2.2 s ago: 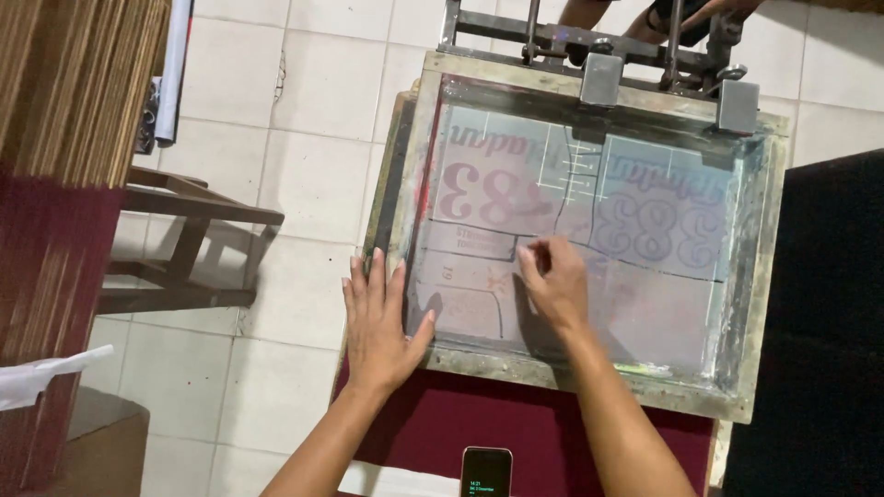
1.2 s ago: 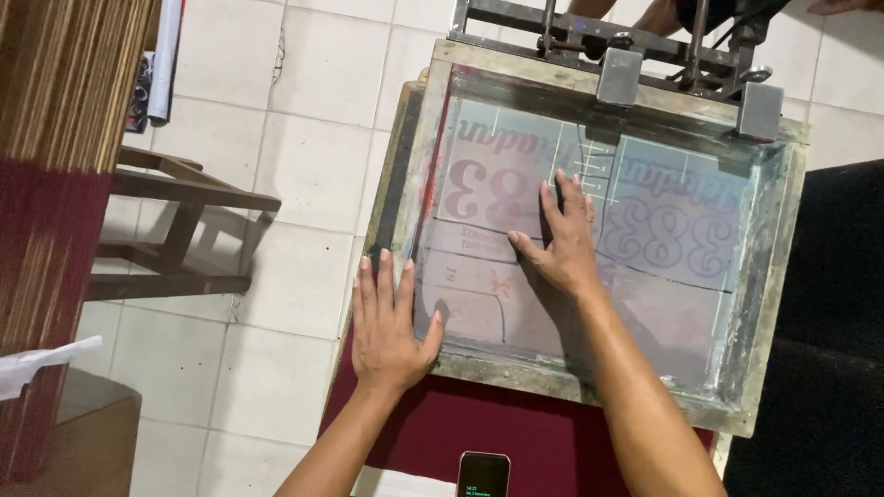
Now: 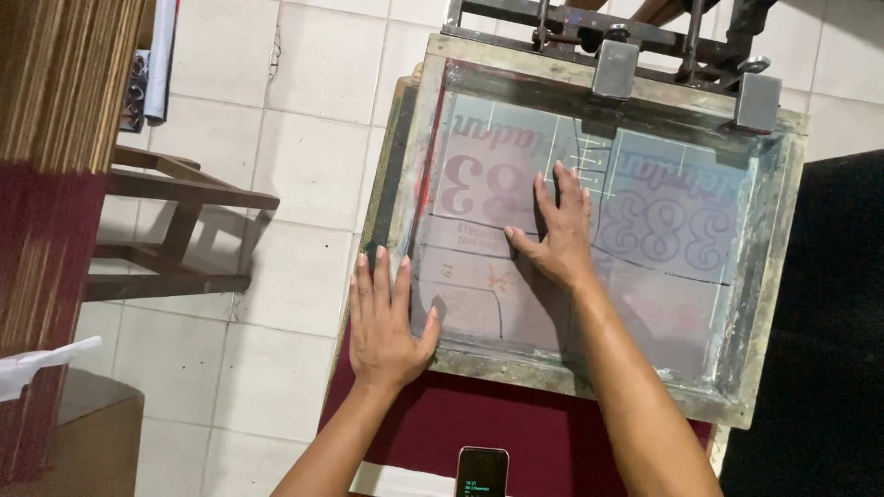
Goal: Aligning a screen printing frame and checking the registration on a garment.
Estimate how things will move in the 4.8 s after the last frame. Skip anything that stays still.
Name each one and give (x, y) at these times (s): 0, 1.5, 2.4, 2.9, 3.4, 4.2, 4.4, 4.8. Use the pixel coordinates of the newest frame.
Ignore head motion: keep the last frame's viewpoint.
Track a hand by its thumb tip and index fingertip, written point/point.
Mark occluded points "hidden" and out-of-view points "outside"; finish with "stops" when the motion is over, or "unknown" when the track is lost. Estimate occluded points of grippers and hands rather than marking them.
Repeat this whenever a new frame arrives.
wooden screen printing frame: (588, 228) (588, 228) (585, 230) (713, 71) (692, 102) (662, 148) (662, 213) (576, 230)
left hand: (433, 310)/(406, 261) (428, 314)/(404, 263) (392, 443)/(368, 395) (392, 442)/(369, 394) (360, 426)/(320, 380) stops
right hand: (506, 234)/(535, 178) (484, 215)/(473, 174) (562, 411)/(586, 377) outside unknown

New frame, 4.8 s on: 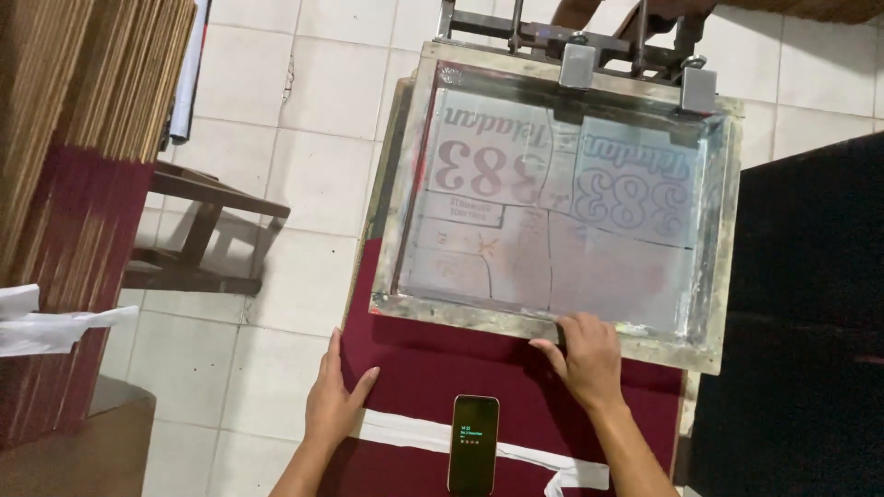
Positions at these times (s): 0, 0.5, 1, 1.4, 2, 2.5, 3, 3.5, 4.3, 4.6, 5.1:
left hand: (374, 367)/(334, 330) (365, 309)/(362, 335) (367, 300)/(383, 318) (368, 299)/(380, 324) (368, 299)/(373, 328) (365, 302)/(371, 323) (364, 301)/(360, 316) (364, 302)/(359, 317) (366, 302)/(358, 319) (367, 303)/(354, 316) (366, 303)/(349, 312)
right hand: (532, 343)/(558, 323) (717, 373)/(731, 375) (680, 380)/(674, 378) (680, 378)/(675, 377) (680, 381)/(674, 380) (669, 299)/(685, 275) (467, 187)/(457, 152) (472, 181)/(458, 149) (500, 203)/(511, 208) stops

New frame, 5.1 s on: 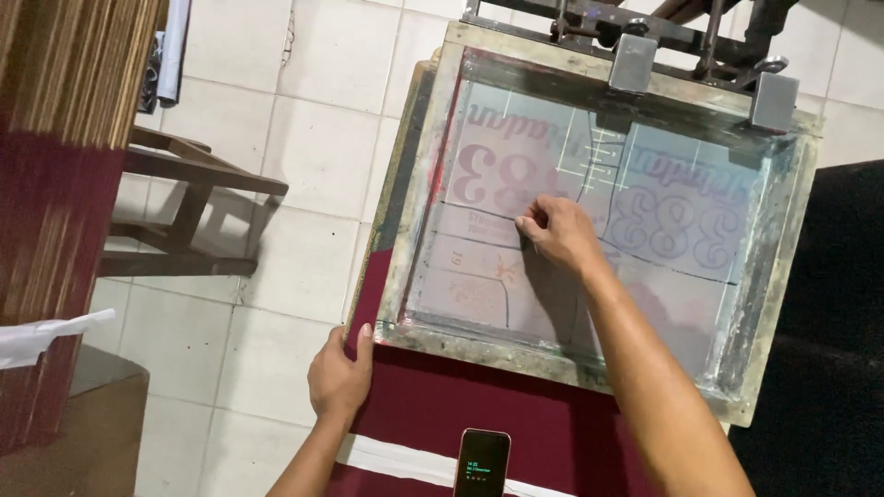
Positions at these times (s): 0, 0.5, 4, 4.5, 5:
wooden screen printing frame: (599, 224) (599, 224) hidden hidden (682, 110)
right hand: (522, 221)/(535, 228) (529, 355)/(547, 326) unknown

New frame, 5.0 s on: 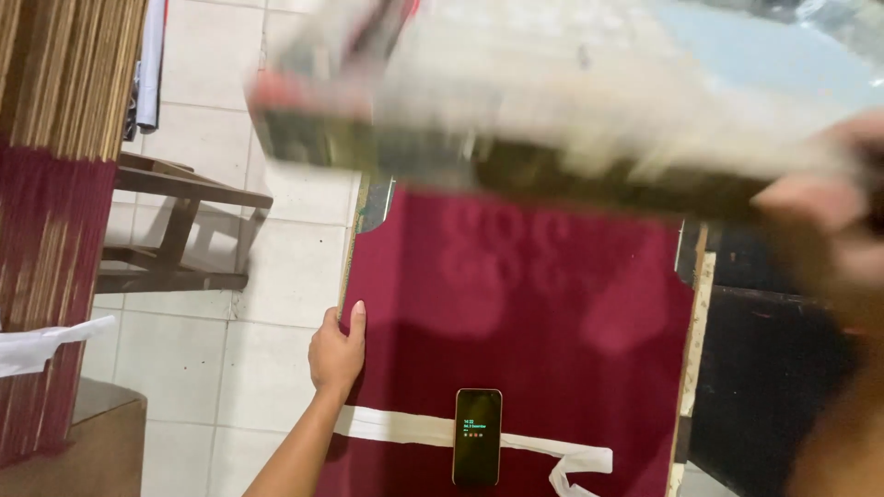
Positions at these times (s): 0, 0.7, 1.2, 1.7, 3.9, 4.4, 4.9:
wooden screen printing frame: (608, 62) (559, 186) (557, 174) stops
left hand: (359, 305)/(350, 324) (305, 353)/(297, 344) outside outside outside (281, 411)/(282, 397) (369, 332)/(336, 291)
right hand: (801, 176)/(814, 174) (511, 331)/(543, 313) unknown

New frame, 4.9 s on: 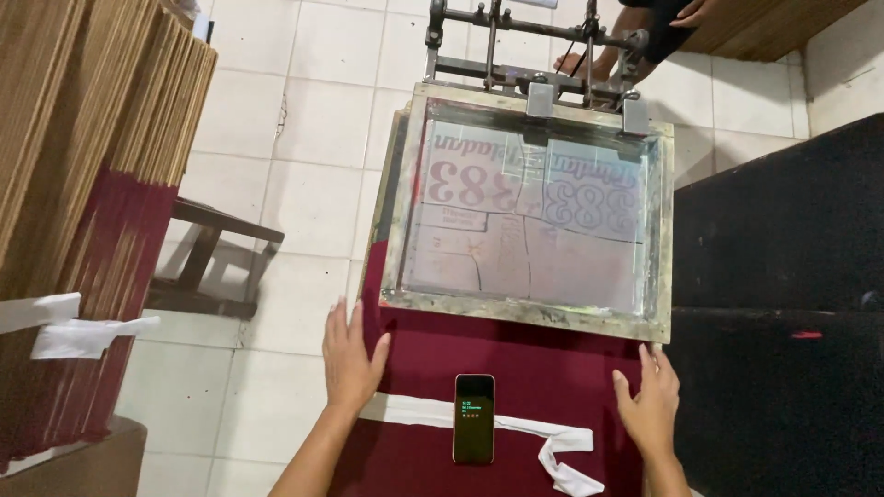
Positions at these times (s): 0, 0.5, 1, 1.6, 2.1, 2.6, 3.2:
left hand: (385, 335)/(358, 302) (443, 341)/(428, 294) (426, 294)/(402, 253) (439, 288)/(413, 248) (440, 289)/(415, 249) (440, 289)/(415, 249) (402, 309)/(377, 270)
right hand: (618, 374)/(644, 347) (582, 351)/(619, 319) (466, 251)/(473, 252) (448, 214)/(454, 217) (448, 215)/(451, 218) (449, 215)/(450, 218) (488, 323)/(508, 298)

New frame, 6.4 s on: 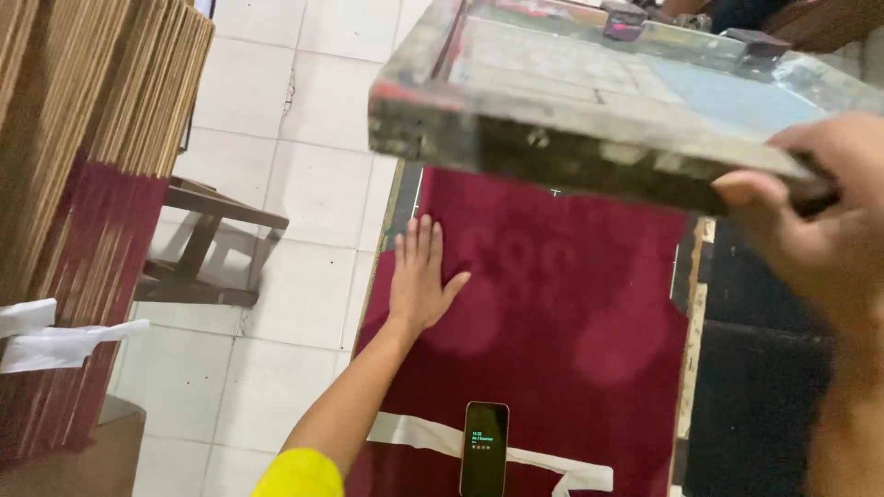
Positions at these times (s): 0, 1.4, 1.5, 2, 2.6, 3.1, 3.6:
wooden screen printing frame: (635, 90) (565, 223) (565, 223) (565, 223) (572, 222) (656, 84) (593, 216)
left hand: (469, 272)/(435, 225) (461, 323)/(430, 277) (462, 325)/(431, 277) (462, 327)/(431, 278) (403, 370)/(370, 330) (381, 438)/(354, 398) (343, 417)/(316, 375)
right hand: (724, 185)/(772, 163) (505, 348)/(529, 328) (505, 349)/(528, 328) (506, 348)/(524, 315) (524, 351)/(541, 327) (698, 176)/(751, 144) (545, 351)/(582, 333)

